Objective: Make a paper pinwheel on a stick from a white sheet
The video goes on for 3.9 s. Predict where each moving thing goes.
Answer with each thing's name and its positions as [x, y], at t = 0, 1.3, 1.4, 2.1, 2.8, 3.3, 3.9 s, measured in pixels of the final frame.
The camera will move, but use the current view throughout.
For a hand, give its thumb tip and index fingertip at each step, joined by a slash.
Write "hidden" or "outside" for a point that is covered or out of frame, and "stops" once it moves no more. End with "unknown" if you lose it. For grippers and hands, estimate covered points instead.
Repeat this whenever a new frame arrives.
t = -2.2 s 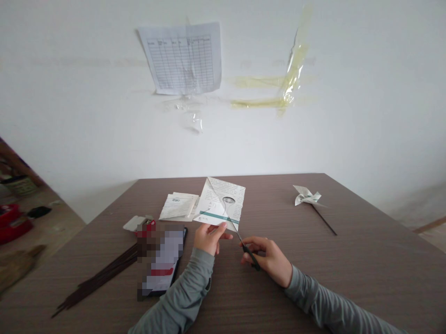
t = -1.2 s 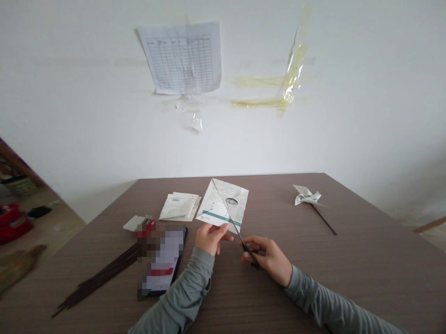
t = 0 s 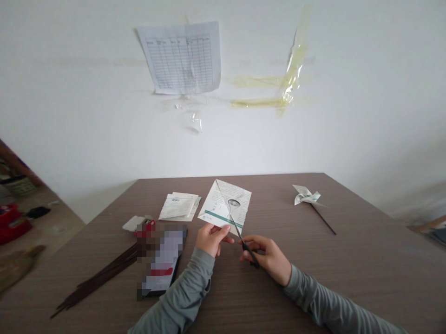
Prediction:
white paper square with green stripe: [225, 206] [225, 208] [226, 208] [227, 208] [227, 209] [226, 211] [227, 215]

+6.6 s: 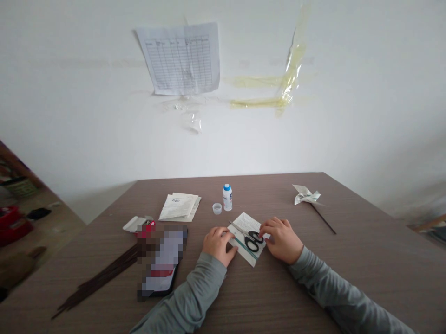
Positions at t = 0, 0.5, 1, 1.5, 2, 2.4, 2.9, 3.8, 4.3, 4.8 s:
white paper square with green stripe: [247, 238] [247, 239] [247, 239] [247, 239] [247, 239] [247, 239] [247, 239] [243, 241] [238, 242] [233, 239]
black-handled scissors: [249, 238] [241, 235] [238, 236] [225, 237] [208, 223] [208, 213] stops
left hand: [234, 249]/[236, 240] [240, 250]/[240, 244] [236, 253]/[240, 253] [217, 252]/[225, 255] [197, 233]/[204, 235] [197, 221]/[201, 224] [201, 218]/[205, 222] [232, 248]/[237, 229] [225, 249]/[229, 230] [221, 246]/[226, 229]
right hand: [267, 240]/[257, 240] [255, 239]/[249, 243] [252, 243]/[243, 237] [253, 245]/[245, 236] [252, 247]/[245, 237] [253, 247]/[245, 237] [253, 247]/[245, 237] [250, 250]/[237, 233] [246, 244]/[240, 227] [239, 214]/[226, 202]

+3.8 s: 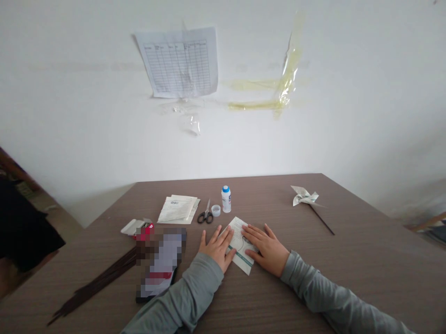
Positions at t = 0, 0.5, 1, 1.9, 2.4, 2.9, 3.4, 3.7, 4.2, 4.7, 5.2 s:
white paper square with green stripe: [240, 244] [235, 245] [230, 241] [230, 243] [231, 242] [234, 243] [237, 244] [239, 244] stops
glue bottle with blue tip: [226, 199] [226, 199] [226, 199] [237, 200] [249, 207] [250, 208] [255, 210] [258, 211] [258, 214] [253, 219] [247, 225]
left hand: [230, 251]/[234, 232] [223, 252]/[227, 233] [218, 249]/[224, 232] [218, 249]/[218, 231] [217, 248]/[219, 232] [215, 247]/[221, 230] [218, 252]/[222, 233] [218, 251]/[222, 234] [220, 250]/[222, 232] [224, 252]/[224, 233] [225, 254]/[225, 234]
right hand: [247, 253]/[235, 235] [244, 247]/[237, 229] [236, 217]/[224, 205] [246, 210]/[229, 201] [258, 218]/[241, 208] [259, 215]/[241, 209] [266, 217]/[245, 212] [265, 215]/[248, 209] [262, 217]/[251, 203] [244, 223]/[250, 228] [238, 232]/[247, 235]

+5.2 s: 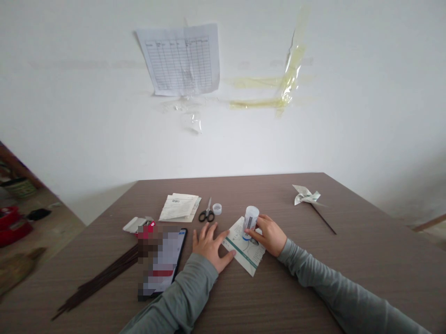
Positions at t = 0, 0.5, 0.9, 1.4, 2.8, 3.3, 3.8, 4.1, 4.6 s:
glue bottle with blue tip: [249, 223] [249, 225] [249, 225] [249, 224] [249, 225] [248, 225] [255, 217] [258, 220] [257, 216]
right hand: [241, 230]/[250, 233] [240, 233]/[249, 235] [243, 231]/[249, 233] [242, 231]/[249, 234] [242, 232]/[247, 232] [242, 232]/[248, 233] [244, 223]/[247, 225] [246, 225]/[245, 215] [252, 221]/[247, 207]

